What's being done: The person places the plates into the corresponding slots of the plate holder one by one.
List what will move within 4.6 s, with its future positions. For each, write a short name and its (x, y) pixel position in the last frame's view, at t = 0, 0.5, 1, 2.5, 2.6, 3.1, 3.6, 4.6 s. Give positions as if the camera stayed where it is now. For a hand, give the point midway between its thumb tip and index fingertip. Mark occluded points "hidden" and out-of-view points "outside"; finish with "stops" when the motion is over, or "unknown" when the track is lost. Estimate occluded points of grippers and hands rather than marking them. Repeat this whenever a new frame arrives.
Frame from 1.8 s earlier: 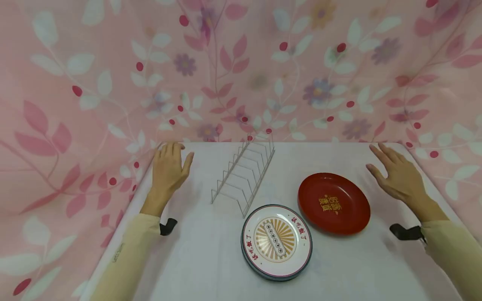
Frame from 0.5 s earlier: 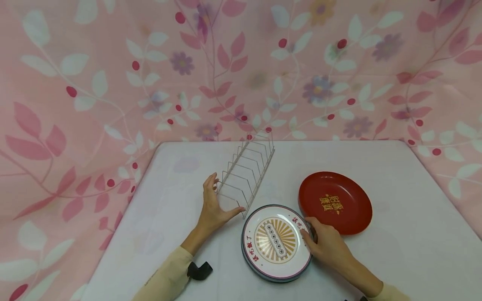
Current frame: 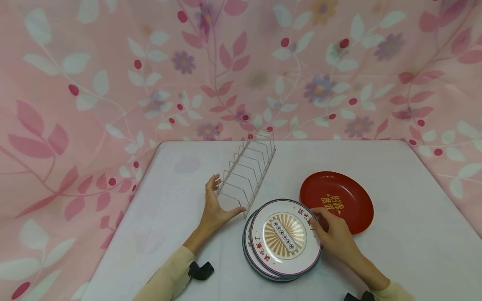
white plate with orange sunburst: (285, 237) (289, 235) (289, 234) (294, 179) (290, 166) (261, 150) (246, 156) (239, 167)
right hand: (308, 218) (311, 212) (309, 215) (320, 165) (314, 151) (276, 131) (257, 140) (249, 155)

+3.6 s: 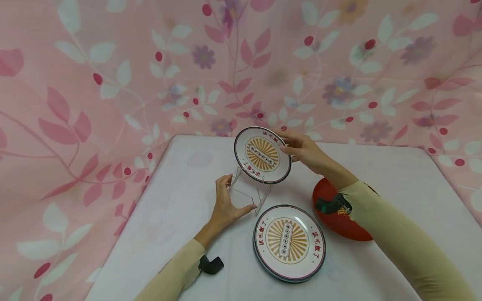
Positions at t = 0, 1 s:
white plate with orange sunburst: (263, 155) (254, 165)
right hand: (275, 139) (265, 153)

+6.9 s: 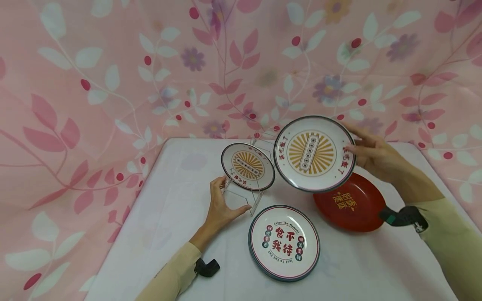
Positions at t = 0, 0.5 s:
white plate with orange sunburst: (314, 154) (290, 125)
right hand: (342, 135) (308, 104)

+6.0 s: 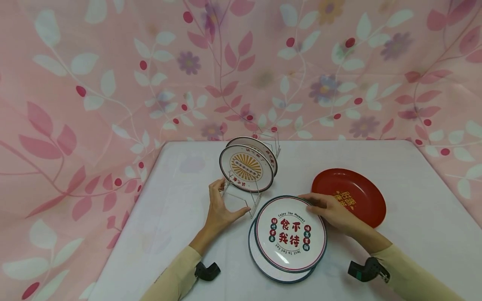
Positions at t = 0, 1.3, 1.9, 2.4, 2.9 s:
white plate with large red characters: (291, 233) (296, 223) (302, 211) (313, 160) (301, 120)
right hand: (300, 205) (314, 200) (323, 190) (340, 142) (322, 99)

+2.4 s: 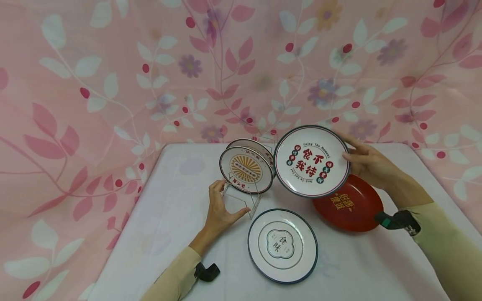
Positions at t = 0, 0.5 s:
white plate with large red characters: (312, 161) (300, 123)
right hand: (338, 144) (321, 102)

